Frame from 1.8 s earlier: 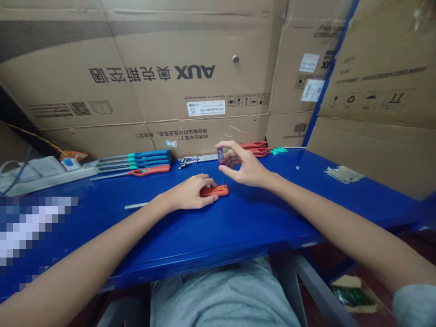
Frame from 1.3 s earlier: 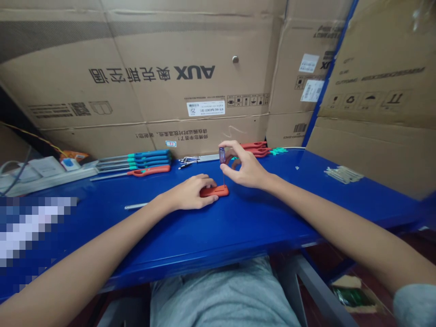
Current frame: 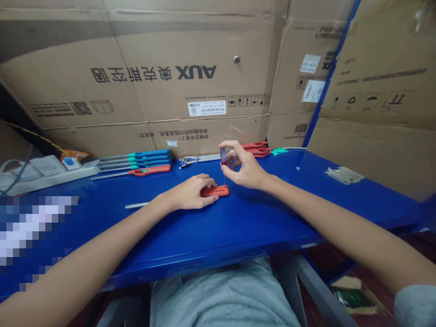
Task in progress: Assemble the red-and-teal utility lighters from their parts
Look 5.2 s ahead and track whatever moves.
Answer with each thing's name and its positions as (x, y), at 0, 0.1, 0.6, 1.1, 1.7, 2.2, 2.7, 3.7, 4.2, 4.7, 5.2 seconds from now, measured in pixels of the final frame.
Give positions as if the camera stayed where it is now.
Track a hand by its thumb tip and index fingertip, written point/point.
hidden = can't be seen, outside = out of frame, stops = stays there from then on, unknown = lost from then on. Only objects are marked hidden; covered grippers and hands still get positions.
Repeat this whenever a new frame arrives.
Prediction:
red utility lighter: (211, 191) (211, 191) (211, 191) (211, 191) (215, 181) (222, 177) (219, 178) (215, 179) (210, 175) (210, 176) (214, 176)
purple-handled screwdriver: (223, 162) (224, 162) (224, 162) (224, 162) (226, 157) (231, 145) (238, 151) (250, 161) (258, 165) stops
left hand: (218, 197)/(217, 191) (218, 197)/(217, 191) (217, 198)/(217, 190) (217, 198)/(217, 190) (219, 185)/(217, 185) (223, 179)/(225, 178) (226, 181)/(225, 174) (200, 180)/(199, 183) (197, 180)/(195, 180) (198, 181)/(197, 181) (198, 181)/(200, 184)
right hand: (224, 169)/(219, 150) (222, 169)/(218, 150) (221, 169)/(219, 151) (220, 170)/(219, 151) (235, 176)/(227, 166) (236, 173)/(228, 163) (239, 176)/(234, 168) (250, 176)/(246, 170) (242, 161)/(244, 157) (236, 160)/(236, 157) (237, 159)/(238, 158)

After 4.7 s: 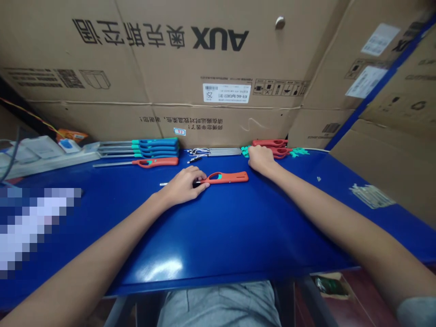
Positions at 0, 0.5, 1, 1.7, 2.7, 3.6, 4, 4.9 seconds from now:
red utility lighter: (222, 178) (226, 179) (225, 181) (224, 190) (221, 191) (220, 191) (223, 189) (228, 168)
small teal plastic collar: hidden hidden (232, 160) (228, 176) (221, 184) (217, 183) (199, 173) (184, 156)
left hand: (210, 183)/(207, 181) (209, 184)/(210, 185) (210, 187)/(209, 187) (219, 195)/(218, 195) (218, 186)/(221, 185) (216, 185)/(218, 184) (200, 176)/(201, 172) (183, 158)/(187, 153)
right hand: (250, 159)/(250, 154) (252, 157)/(251, 155) (235, 163)/(234, 163) (230, 177)/(221, 176) (225, 185)/(220, 178) (223, 185)/(222, 181) (224, 196)/(221, 186) (233, 173)/(230, 173)

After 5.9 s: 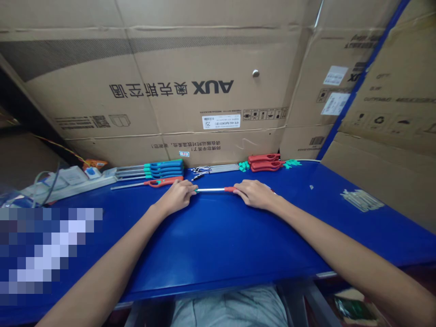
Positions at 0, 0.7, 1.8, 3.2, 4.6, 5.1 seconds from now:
red utility lighter: (230, 189) (220, 195) (220, 198) (223, 197) (223, 200) (221, 197)
small teal plastic collar: (196, 190) (210, 195) (214, 198) (211, 195) (210, 198) (206, 193)
left hand: (193, 191)/(196, 196) (212, 200)/(215, 195) (216, 200)/(216, 199) (213, 199)/(214, 197) (212, 201)/(215, 203) (209, 196)/(211, 193)
right hand: (235, 191)/(237, 194) (225, 198)/(225, 197) (224, 201)/(224, 199) (225, 203)/(221, 194) (225, 209)/(220, 199) (227, 204)/(221, 190)

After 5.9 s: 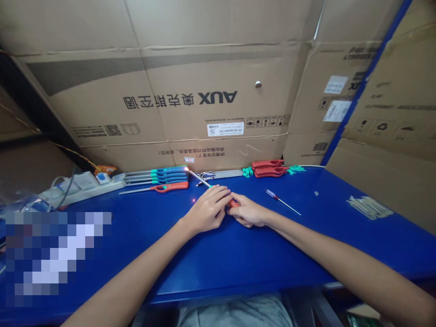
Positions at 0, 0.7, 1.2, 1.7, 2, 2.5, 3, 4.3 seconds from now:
red utility lighter: (231, 202) (246, 172) (248, 169) (228, 200) (221, 197) (204, 190) (170, 183) (169, 184)
small teal plastic collar: (211, 187) (241, 159) (244, 156) hidden hidden hidden hidden hidden
left hand: (223, 207)/(236, 197) (223, 204)/(233, 197) (223, 205)/(233, 198) (223, 201)/(227, 199) (207, 195)/(219, 193) (202, 195)/(203, 189) (171, 189)/(165, 188) (167, 192)/(167, 186)
right hand: (229, 213)/(222, 200) (239, 184)/(242, 177) (241, 182)/(245, 174) (232, 210)/(221, 197) (230, 202)/(229, 190) (232, 198)/(228, 182) (233, 201)/(228, 189) (233, 203)/(229, 197)

